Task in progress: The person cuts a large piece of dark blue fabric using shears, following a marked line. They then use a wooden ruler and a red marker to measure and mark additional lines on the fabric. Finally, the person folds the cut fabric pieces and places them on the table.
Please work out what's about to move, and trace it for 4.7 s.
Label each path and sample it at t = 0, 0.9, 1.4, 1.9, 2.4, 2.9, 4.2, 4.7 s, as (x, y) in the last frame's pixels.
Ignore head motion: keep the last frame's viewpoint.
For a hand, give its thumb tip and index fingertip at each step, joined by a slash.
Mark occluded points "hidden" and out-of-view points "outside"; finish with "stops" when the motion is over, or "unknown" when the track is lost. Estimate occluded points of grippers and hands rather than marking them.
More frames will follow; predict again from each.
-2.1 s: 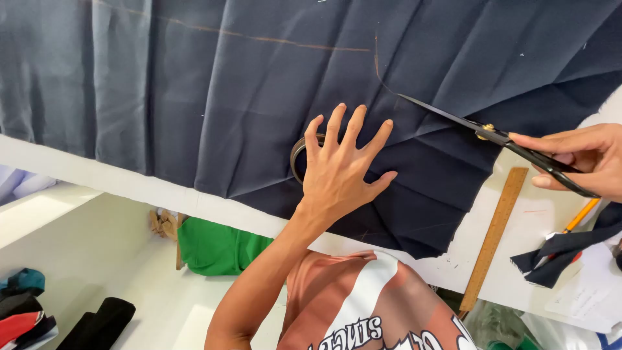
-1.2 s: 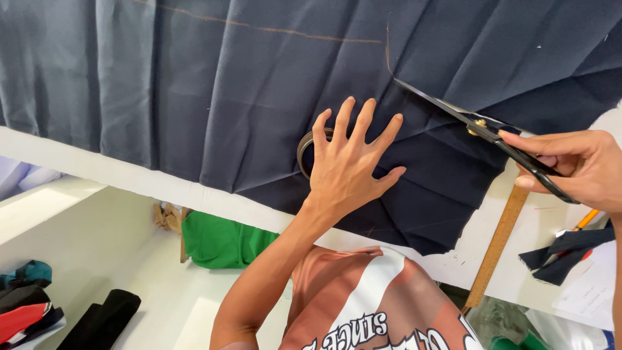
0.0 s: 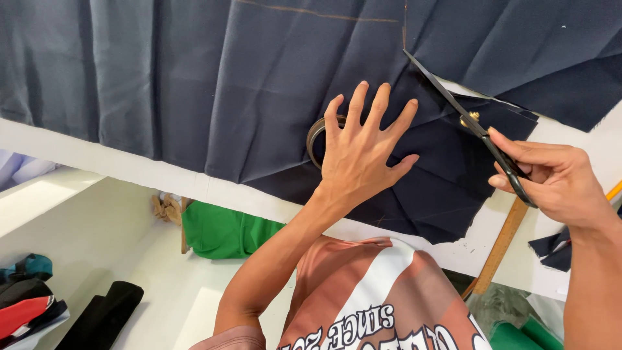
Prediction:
black tailor's shears with brass pivot: (474, 125) (453, 144) (445, 140) (421, 143) (414, 144) (409, 136) (432, 145) (503, 78)
left hand: (410, 155)/(413, 103) (386, 87)/(376, 63) (386, 84)/(381, 52) (384, 83)/(381, 50) (385, 84)/(382, 49) (383, 83)/(381, 49) (381, 85)/(377, 52) (380, 91)/(374, 51)
right hand: (492, 185)/(495, 132) (462, 205)/(473, 156) (450, 201)/(464, 153) (412, 202)/(430, 158) (401, 201)/(422, 161) (394, 193)/(416, 153) (447, 200)/(446, 162) (552, 129)/(528, 79)

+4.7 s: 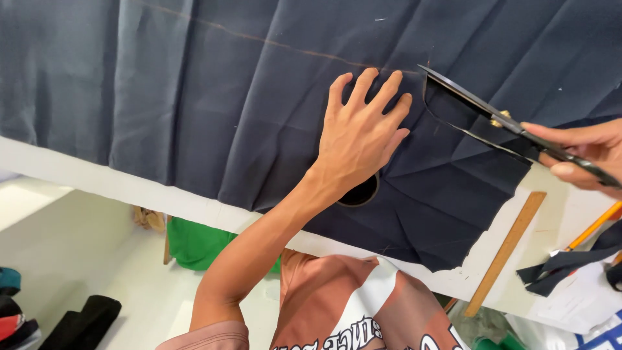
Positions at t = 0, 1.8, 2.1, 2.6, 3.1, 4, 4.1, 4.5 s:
black tailor's shears with brass pivot: (507, 123) (526, 92) (519, 95) (517, 91) (521, 89) (507, 87) (506, 87) (498, 84)
right hand: (551, 174)/(529, 127) (578, 132)/(540, 90) (578, 137)/(542, 91) (581, 132)/(539, 86) (586, 129)/(540, 83) (569, 127)/(527, 79) (566, 128)/(525, 79) (560, 125)/(518, 77)

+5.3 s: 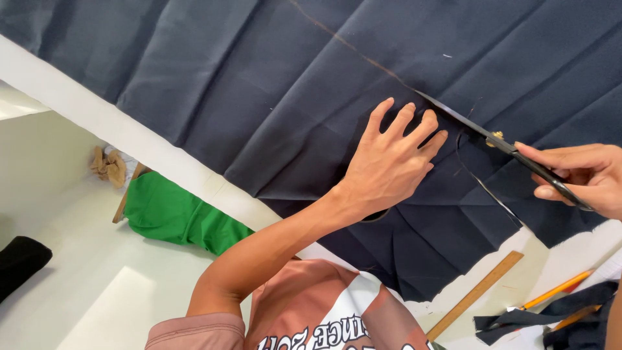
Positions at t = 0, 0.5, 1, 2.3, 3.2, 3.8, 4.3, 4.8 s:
black tailor's shears with brass pivot: (499, 143) (484, 136) (470, 129) (441, 106) (417, 92) (389, 80) (373, 66) (371, 61)
left hand: (427, 160)/(439, 132) (427, 154)/(437, 132) (426, 151)/(440, 127) (341, 109)/(327, 75) (336, 108)/(324, 75) (335, 107)/(321, 74) (281, 72)/(248, 15) (279, 73)/(246, 12)
right hand: (535, 195)/(522, 146) (520, 189)/(506, 138) (503, 183)/(490, 132) (478, 161)/(465, 110) (453, 148)/(440, 97) (421, 135)/(408, 87) (405, 122)/(391, 74) (403, 116)/(389, 66)

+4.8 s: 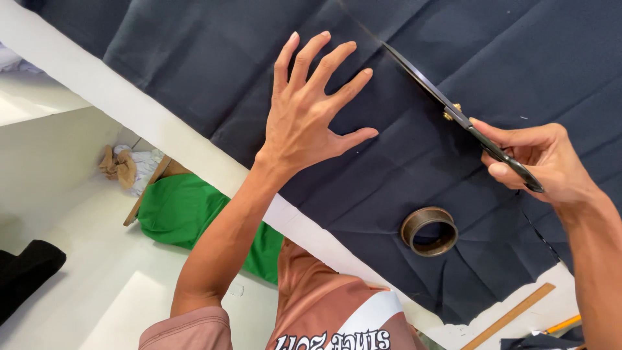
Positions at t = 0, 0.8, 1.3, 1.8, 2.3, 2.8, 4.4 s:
black tailor's shears with brass pivot: (458, 116) (433, 90) (426, 85) (409, 71) (390, 51) (377, 38) (458, 147)
left hand: (383, 126)/(370, 75) (380, 126)/(368, 77) (378, 124)/(366, 74) (376, 121)/(363, 70) (374, 121)/(362, 68) (371, 116)/(360, 66) (370, 136)/(369, 78)
right hand: (490, 171)/(473, 122) (464, 146)/(451, 98) (458, 143)/(445, 92) (439, 131)/(428, 80) (424, 113)/(411, 59) (413, 93)/(395, 47) (471, 215)/(473, 151)

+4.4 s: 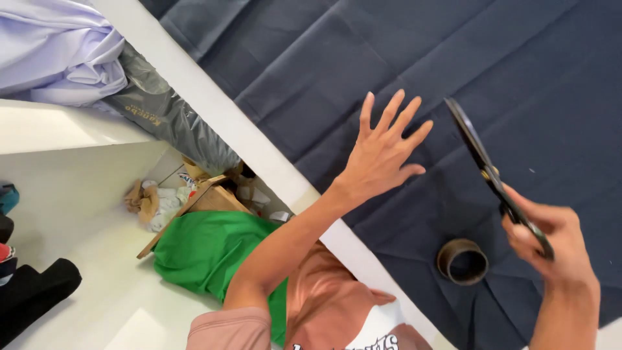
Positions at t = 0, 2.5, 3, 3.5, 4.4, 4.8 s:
black tailor's shears with brass pivot: (492, 179) (407, 178) (395, 154) (402, 136) (420, 110) (412, 92)
left hand: (423, 168)/(430, 124) (227, 212)/(227, 215) (254, 161)/(246, 162) (323, 82)/(325, 56) (324, 64)/(328, 39) (323, 63)/(328, 38)
right hand: (507, 230)/(502, 183) (391, 239)/(409, 172) (372, 196)/(399, 165) (392, 182)/(411, 147) (435, 149)/(430, 120) (434, 127)/(425, 101)

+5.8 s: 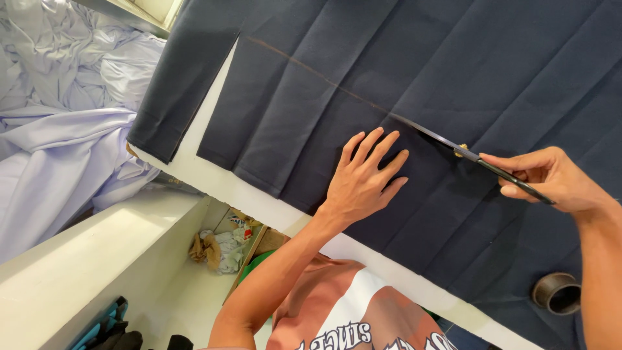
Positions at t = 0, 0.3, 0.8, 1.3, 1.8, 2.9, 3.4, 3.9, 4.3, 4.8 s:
black tailor's shears with brass pivot: (466, 154) (463, 153) (451, 147) (438, 136) (428, 132) (408, 121) (395, 116) (382, 110) (371, 100) (360, 92)
right hand: (500, 192)/(482, 158) (498, 193)/(479, 158) (485, 185)/(465, 150) (471, 176)/(451, 140) (460, 170)/(441, 136) (441, 160)/(422, 125) (426, 155)/(409, 119) (411, 150)/(397, 114) (403, 138)/(387, 105) (392, 129)/(376, 98)

